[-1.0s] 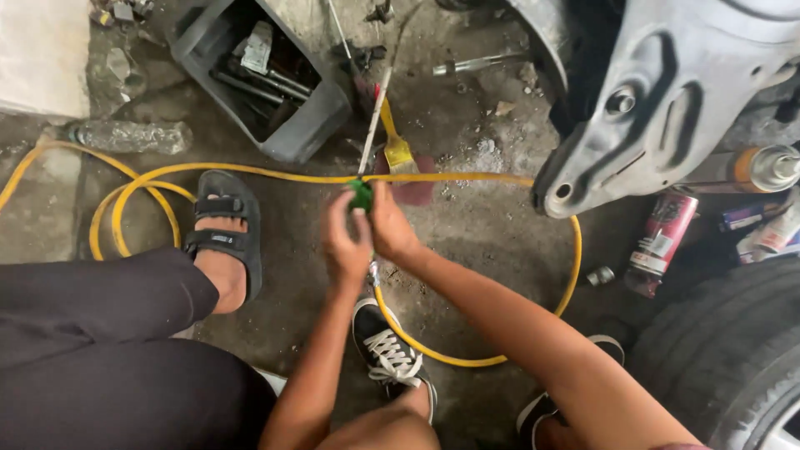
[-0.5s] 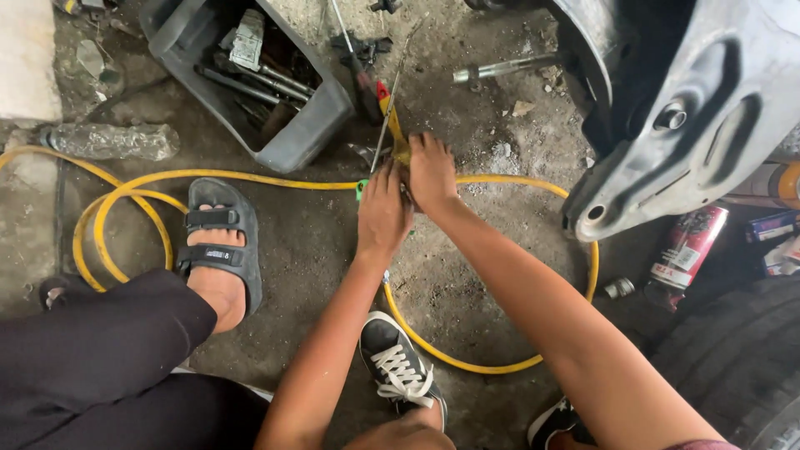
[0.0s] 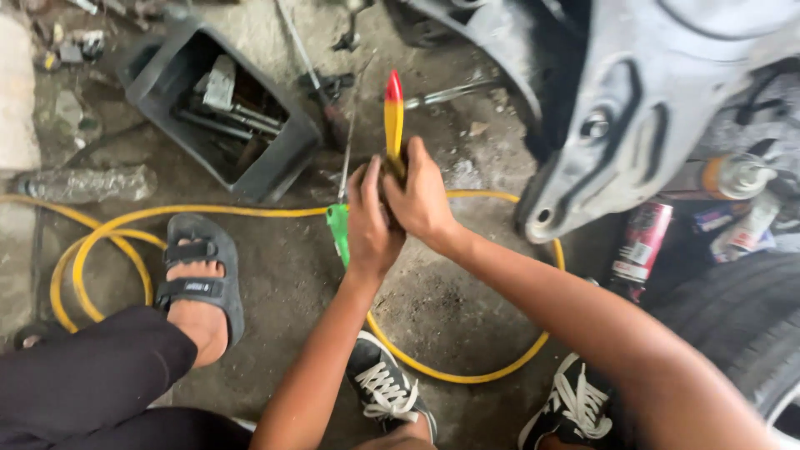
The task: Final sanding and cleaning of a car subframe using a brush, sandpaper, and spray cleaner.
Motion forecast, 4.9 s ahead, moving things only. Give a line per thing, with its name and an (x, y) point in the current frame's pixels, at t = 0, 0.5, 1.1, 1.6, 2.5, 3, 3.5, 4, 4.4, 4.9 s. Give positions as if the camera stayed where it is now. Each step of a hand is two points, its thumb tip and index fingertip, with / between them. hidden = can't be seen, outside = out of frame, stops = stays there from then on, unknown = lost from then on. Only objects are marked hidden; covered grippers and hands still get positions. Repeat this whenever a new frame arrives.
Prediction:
yellow paintbrush with red tip: (394, 127) (768, 42) (689, 43) outside outside outside outside outside outside (773, 16)
left hand: (391, 196)/(375, 161) (555, 124)/(587, 83) (537, 107)/(555, 91) (558, 101)/(570, 94) (567, 92)/(585, 75) (580, 81)/(617, 51) (567, 86)/(605, 54) (567, 88)/(605, 56) (564, 90)/(597, 63) (574, 102)/(596, 62)
right hand: (388, 178)/(399, 157) (743, 42)/outside (651, 72)/(675, 49) outside outside outside outside outside outside (742, 33)/outside

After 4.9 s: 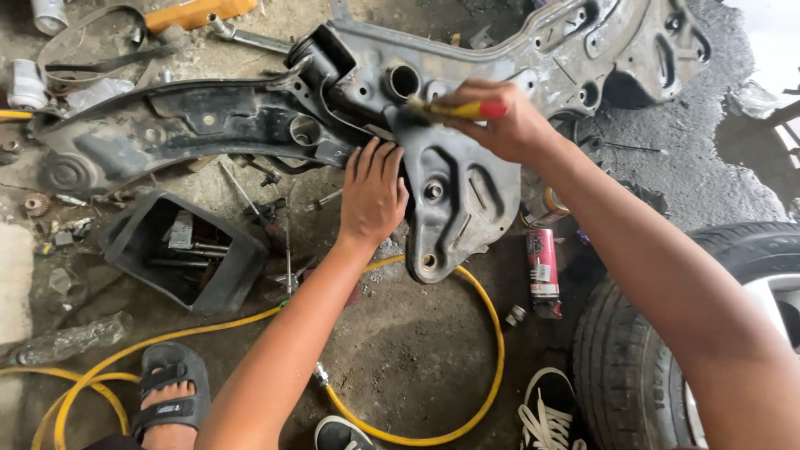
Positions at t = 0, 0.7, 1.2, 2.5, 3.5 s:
yellow paintbrush with red tip: (456, 110) (515, 102) (491, 97) (480, 188) (489, 226)
left hand: (400, 177)/(399, 152) (401, 176)/(403, 151) (398, 172)/(402, 149) (402, 185)/(409, 157) (408, 195)/(416, 170)
right hand: (443, 122)/(435, 103) (508, 112)/(513, 110) (495, 115)/(509, 114) (460, 191)/(470, 180) (472, 218)/(478, 213)

